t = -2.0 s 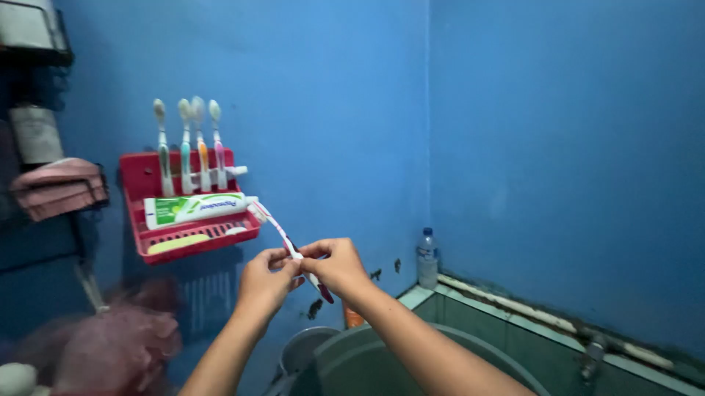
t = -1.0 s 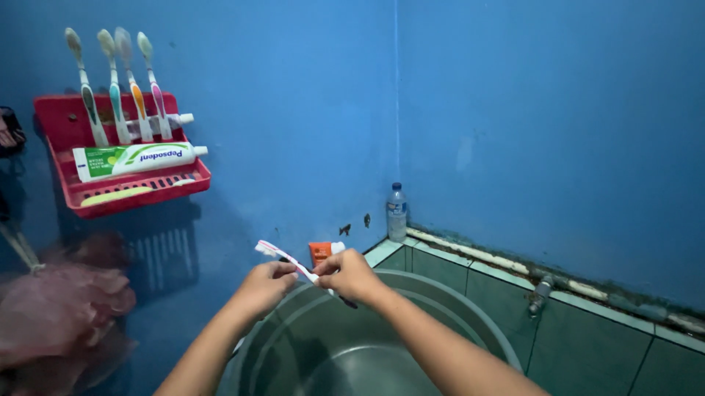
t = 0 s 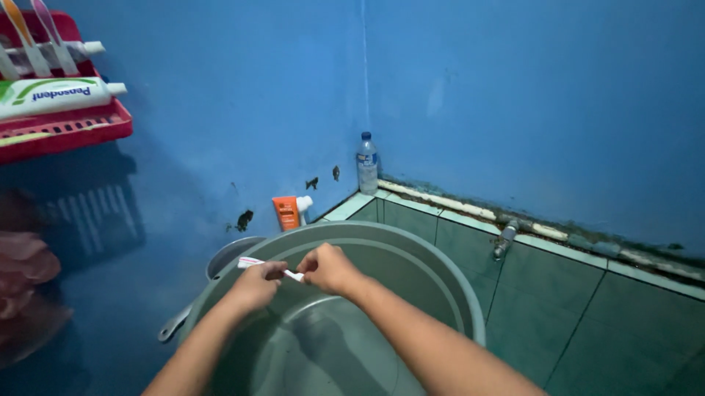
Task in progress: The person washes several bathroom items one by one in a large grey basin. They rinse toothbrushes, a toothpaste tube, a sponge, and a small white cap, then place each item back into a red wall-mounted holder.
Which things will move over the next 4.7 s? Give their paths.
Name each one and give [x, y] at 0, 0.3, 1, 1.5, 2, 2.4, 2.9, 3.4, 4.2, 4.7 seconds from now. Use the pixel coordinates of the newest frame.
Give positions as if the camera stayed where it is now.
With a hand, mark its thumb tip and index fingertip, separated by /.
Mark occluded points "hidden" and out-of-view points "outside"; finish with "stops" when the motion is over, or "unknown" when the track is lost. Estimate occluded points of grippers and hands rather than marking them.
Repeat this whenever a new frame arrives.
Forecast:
white and magenta toothbrush: [290, 274] [301, 288] [316, 312] [323, 323] [323, 327] [320, 318] [326, 327] [326, 327] [326, 327] hidden
left hand: [278, 281]/[284, 266] [288, 298]/[297, 281] [298, 328]/[314, 309] [311, 327]/[322, 320] [313, 333]/[318, 333] [314, 328]/[312, 331] [304, 321]/[314, 308] [285, 261]/[287, 256] [198, 225]/[200, 214] [116, 200]/[112, 183]
right hand: [305, 280]/[301, 271] [320, 291]/[317, 285] [331, 312]/[328, 309] [341, 325]/[337, 322] [343, 311]/[334, 316] [345, 304]/[338, 298] [336, 285]/[328, 282] [297, 272]/[291, 266] [197, 231]/[198, 224] [108, 205]/[116, 191]

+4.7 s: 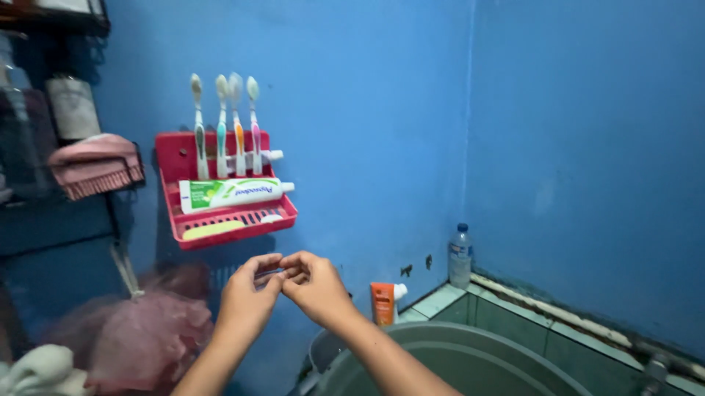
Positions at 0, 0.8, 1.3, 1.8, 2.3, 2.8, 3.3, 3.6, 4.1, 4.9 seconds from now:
white and dark green toothbrush: [199, 133] [199, 133] [199, 133] [199, 133] [199, 133] [208, 133] [212, 112] [220, 110] [249, 129] [325, 194]
left hand: [280, 275]/[275, 259] [221, 201]/[218, 182] [215, 183]/[190, 143] [215, 184]/[187, 148] [213, 185]/[201, 148] [211, 177]/[207, 148] [214, 156]/[204, 125] [225, 152]/[215, 121] [254, 167]/[246, 140] [323, 218]/[320, 202]
right hand: [278, 280]/[281, 267] [222, 204]/[221, 192] [226, 187]/[219, 154] [231, 179]/[215, 148] [223, 177]/[206, 152] [225, 175]/[203, 151] [225, 156]/[208, 132] [228, 145]/[220, 126] [257, 162]/[248, 144] [330, 216]/[322, 199]

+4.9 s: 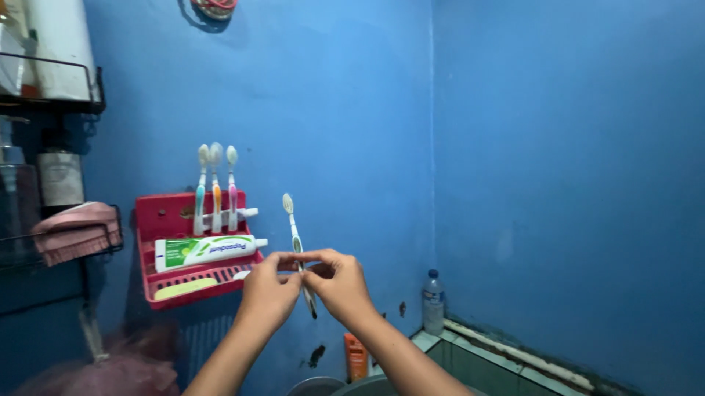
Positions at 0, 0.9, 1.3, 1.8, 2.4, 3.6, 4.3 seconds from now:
white and dark green toothbrush: [298, 253] [363, 323] [373, 343] [378, 365] outside outside outside
left hand: [298, 273]/[295, 258] [356, 335]/[353, 328] [366, 359]/[362, 350] [370, 387]/[368, 373] outside outside outside
right hand: [304, 273]/[296, 257] [367, 342]/[360, 328] [376, 362]/[368, 349] [387, 387]/[376, 371] outside outside outside

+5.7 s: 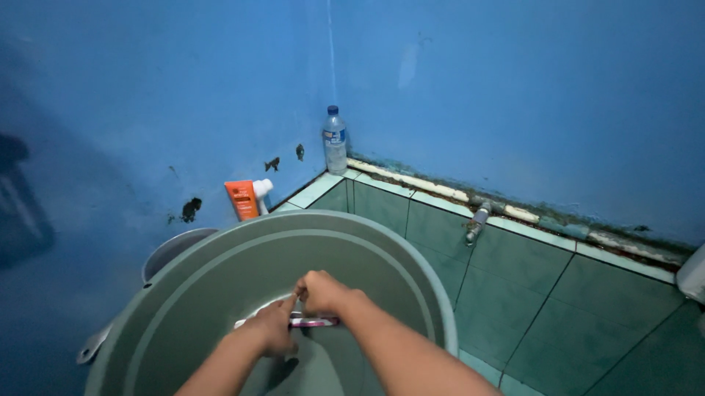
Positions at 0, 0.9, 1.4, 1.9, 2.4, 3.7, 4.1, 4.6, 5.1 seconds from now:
left hand: [293, 352]/[294, 290] [205, 251]/[198, 224] [74, 200]/[62, 165] outside outside outside outside outside outside
right hand: [306, 312]/[299, 297] [205, 232]/[205, 225] [77, 175]/[75, 167] outside outside outside outside outside outside

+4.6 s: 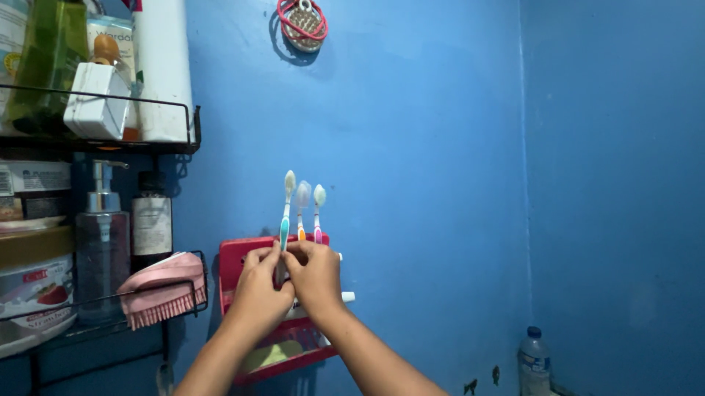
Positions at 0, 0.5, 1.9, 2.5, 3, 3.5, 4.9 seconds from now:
white and teal toothbrush: [284, 228] [291, 225] [378, 289] [453, 344] outside outside outside
left hand: [289, 280]/[278, 238] [293, 277]/[278, 235] [392, 350]/[356, 285] outside/[411, 304] outside/[465, 350] outside outside
right hand: [283, 252]/[284, 246] [286, 248]/[288, 244] [380, 319]/[378, 310] [446, 368]/[446, 355] outside outside outside

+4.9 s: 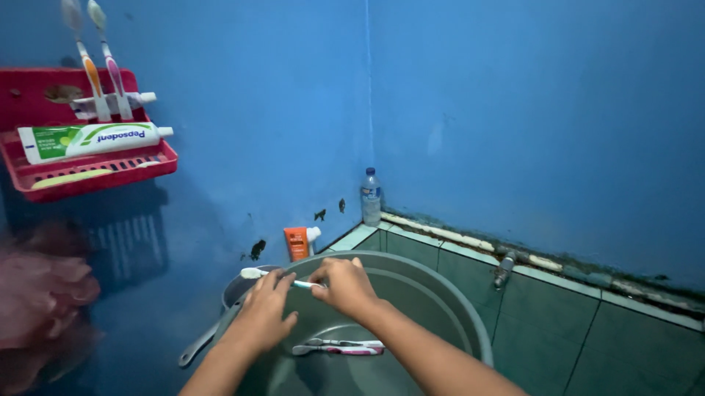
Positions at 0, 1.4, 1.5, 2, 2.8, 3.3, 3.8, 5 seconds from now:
white and teal toothbrush: [293, 282] [314, 306] [316, 307] [325, 323] [333, 338] [333, 346] [337, 347] [339, 354]
left hand: [294, 318]/[293, 271] [313, 340]/[315, 311] [316, 342]/[316, 315] [326, 361]/[324, 338] [327, 380]/[329, 348] [323, 385]/[324, 353] outside/[339, 357] [320, 349]/[319, 302]
right hand: [314, 291]/[312, 285] [330, 310]/[330, 306] [333, 313]/[331, 308] [344, 329]/[340, 322] [350, 342]/[345, 338] [354, 349]/[350, 343] [357, 350]/[354, 346] [325, 308]/[322, 302]

